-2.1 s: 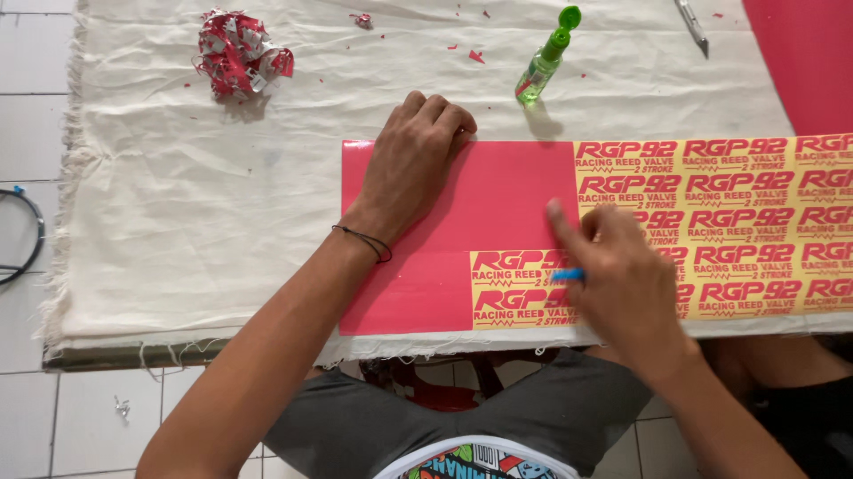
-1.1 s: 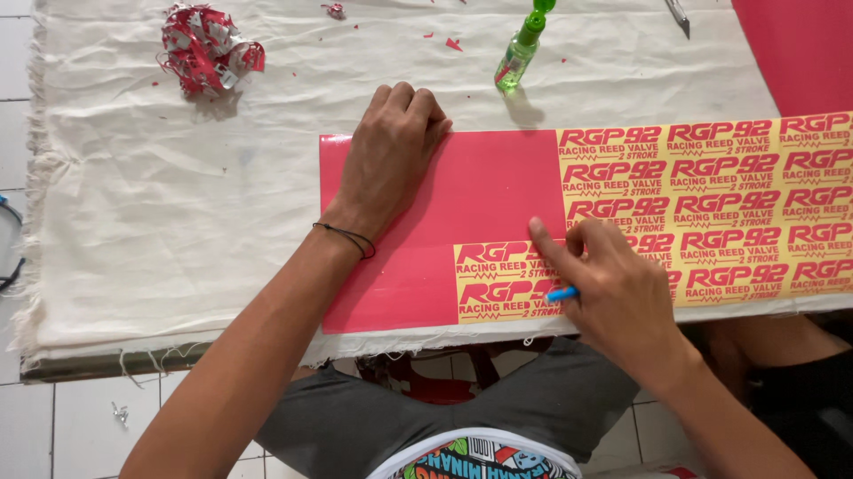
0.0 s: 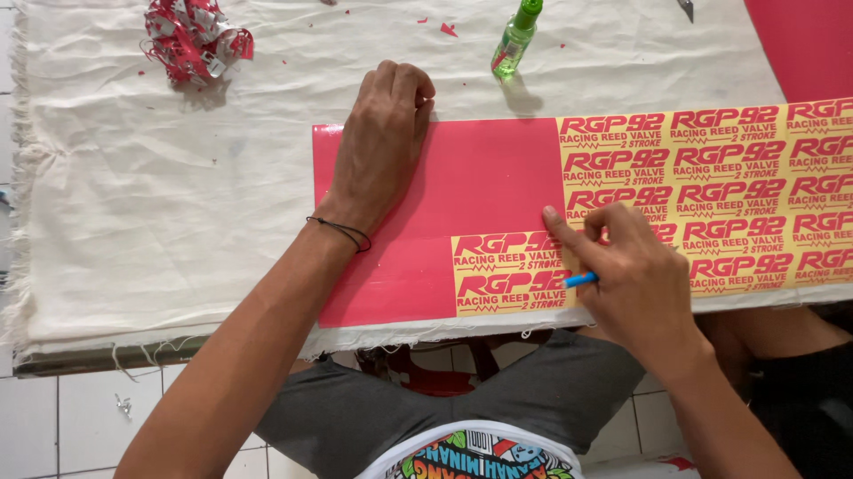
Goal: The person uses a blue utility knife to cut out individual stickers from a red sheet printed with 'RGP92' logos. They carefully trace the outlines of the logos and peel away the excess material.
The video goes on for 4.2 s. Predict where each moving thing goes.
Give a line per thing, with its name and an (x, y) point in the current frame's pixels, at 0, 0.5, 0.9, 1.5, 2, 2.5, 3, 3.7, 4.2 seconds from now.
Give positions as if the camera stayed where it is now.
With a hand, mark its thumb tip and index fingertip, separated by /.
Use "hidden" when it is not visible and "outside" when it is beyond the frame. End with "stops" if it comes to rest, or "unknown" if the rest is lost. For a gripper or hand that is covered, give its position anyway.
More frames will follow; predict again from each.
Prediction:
blue craft knife: (621, 266) (529, 262) (613, 259) (500, 220) (516, 273) (624, 237) (594, 286) (632, 266) (723, 263)
left hand: (417, 103)/(426, 99) (413, 104)/(418, 85) (412, 99)/(417, 92) (425, 109)/(431, 91) (417, 101)/(427, 101) (437, 114)/(446, 107) (431, 107)/(435, 111) (451, 120)/(422, 126) (464, 119)/(441, 130)
right hand: (571, 239)/(542, 213) (513, 245)/(453, 220) (589, 230)/(538, 207) (477, 207)/(429, 183) (484, 249)/(445, 229) (601, 216)/(552, 180) (551, 261)/(524, 231) (583, 240)/(554, 223) (717, 222)/(668, 198)

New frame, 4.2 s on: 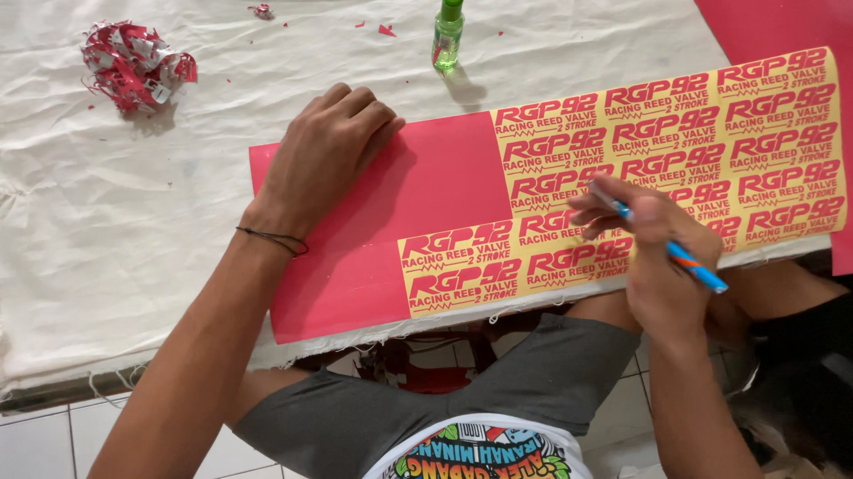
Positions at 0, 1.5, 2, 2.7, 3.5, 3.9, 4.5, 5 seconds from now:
blue craft knife: (656, 236) (584, 209) (589, 220) stops
left hand: (398, 123)/(379, 135) (498, 181)/(493, 169) (500, 186)/(491, 186) (504, 179)/(498, 169) (506, 179)/(489, 161) (504, 180)/(490, 159) (499, 181)/(491, 158) (490, 190)/(493, 165)
right hand: (641, 195)/(602, 177) (541, 179)/(534, 191) stops

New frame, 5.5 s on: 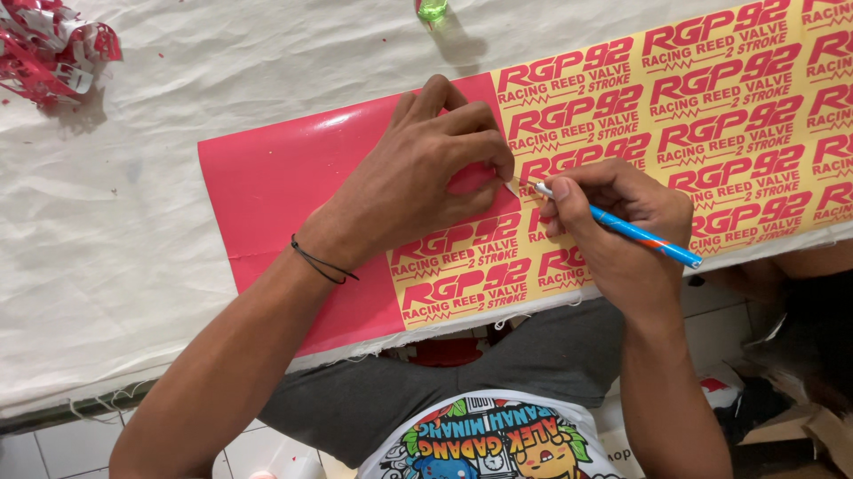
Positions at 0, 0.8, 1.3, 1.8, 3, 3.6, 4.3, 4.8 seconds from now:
left hand: (495, 177)/(501, 174) (490, 186)/(489, 182) (506, 193)/(493, 184) (503, 189)/(493, 181) (493, 191)/(489, 185) (490, 192)/(492, 187) (491, 197)/(489, 185) (500, 199)/(491, 182)
right hand: (557, 179)/(551, 184) (550, 184)/(545, 189) (547, 192)/(548, 203) (540, 197)/(542, 199) (539, 201)/(540, 206) (549, 196)/(550, 201) (549, 198)/(549, 207) (544, 202)/(546, 207)

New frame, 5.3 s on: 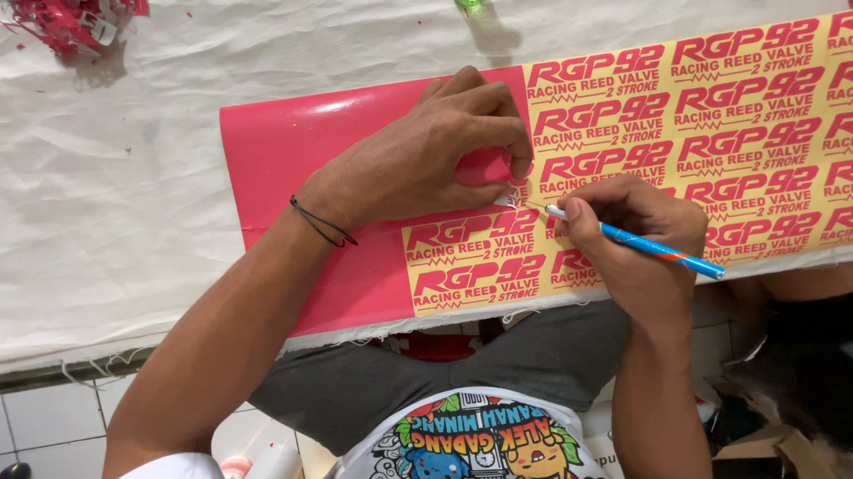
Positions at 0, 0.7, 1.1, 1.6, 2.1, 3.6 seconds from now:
blue craft knife: (628, 239) (621, 221) (620, 222) (618, 240) stops
left hand: (519, 188)/(513, 176) (508, 195)/(501, 186) (507, 191)/(498, 182) (493, 196)/(487, 184) (491, 193)/(485, 184) (504, 191)/(499, 180)
right hand: (565, 197)/(567, 202) (563, 187)/(567, 182) (565, 188)/(566, 178) (554, 211)/(553, 209) (557, 209)/(560, 209) (555, 204)/(557, 207)

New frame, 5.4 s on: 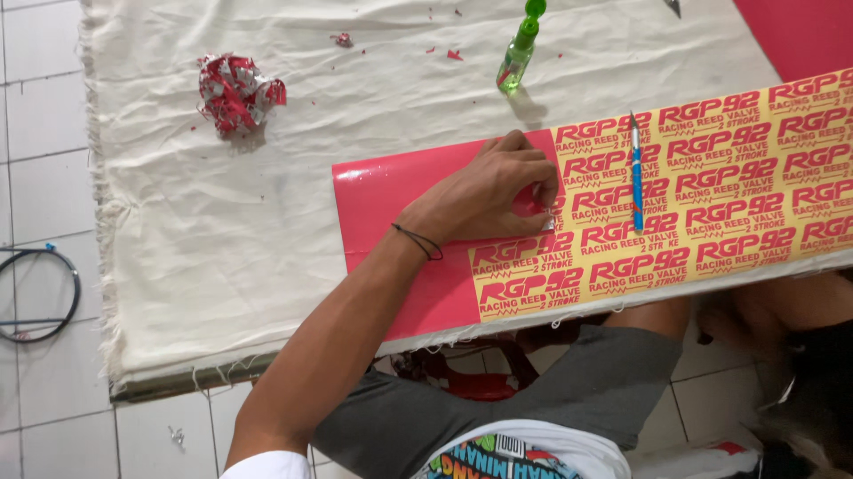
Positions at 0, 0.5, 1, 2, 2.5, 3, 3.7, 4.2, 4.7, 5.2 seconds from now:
blue craft knife: (637, 174) (637, 174) (637, 174) (637, 174) (637, 174) (637, 174) (627, 174) (711, 200) (640, 228) (613, 243)

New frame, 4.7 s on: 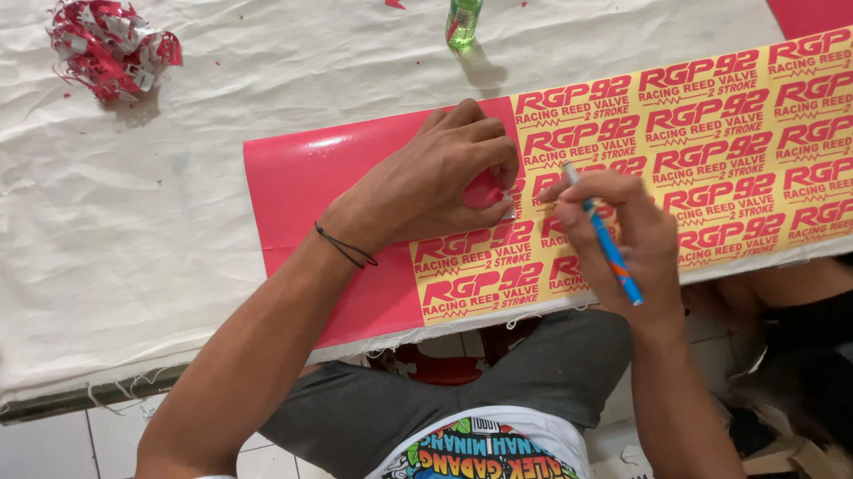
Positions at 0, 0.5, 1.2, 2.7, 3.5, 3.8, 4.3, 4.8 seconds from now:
blue craft knife: (600, 232) (569, 245) (563, 248) (685, 199) (601, 216) (606, 224) (600, 235) (594, 234)
left hand: (515, 206)/(498, 191) (516, 205)/(500, 189) (498, 212)/(499, 195) (484, 209)/(485, 198) (477, 206)/(478, 201) (472, 211)/(480, 199) stops
right hand: (561, 205)/(570, 198) (546, 220)/(541, 216) (539, 222)/(530, 218) (669, 177)/(662, 143) (542, 196)/(536, 197) (546, 204)/(543, 208) (538, 216)/(535, 217) (535, 213)/(535, 209)

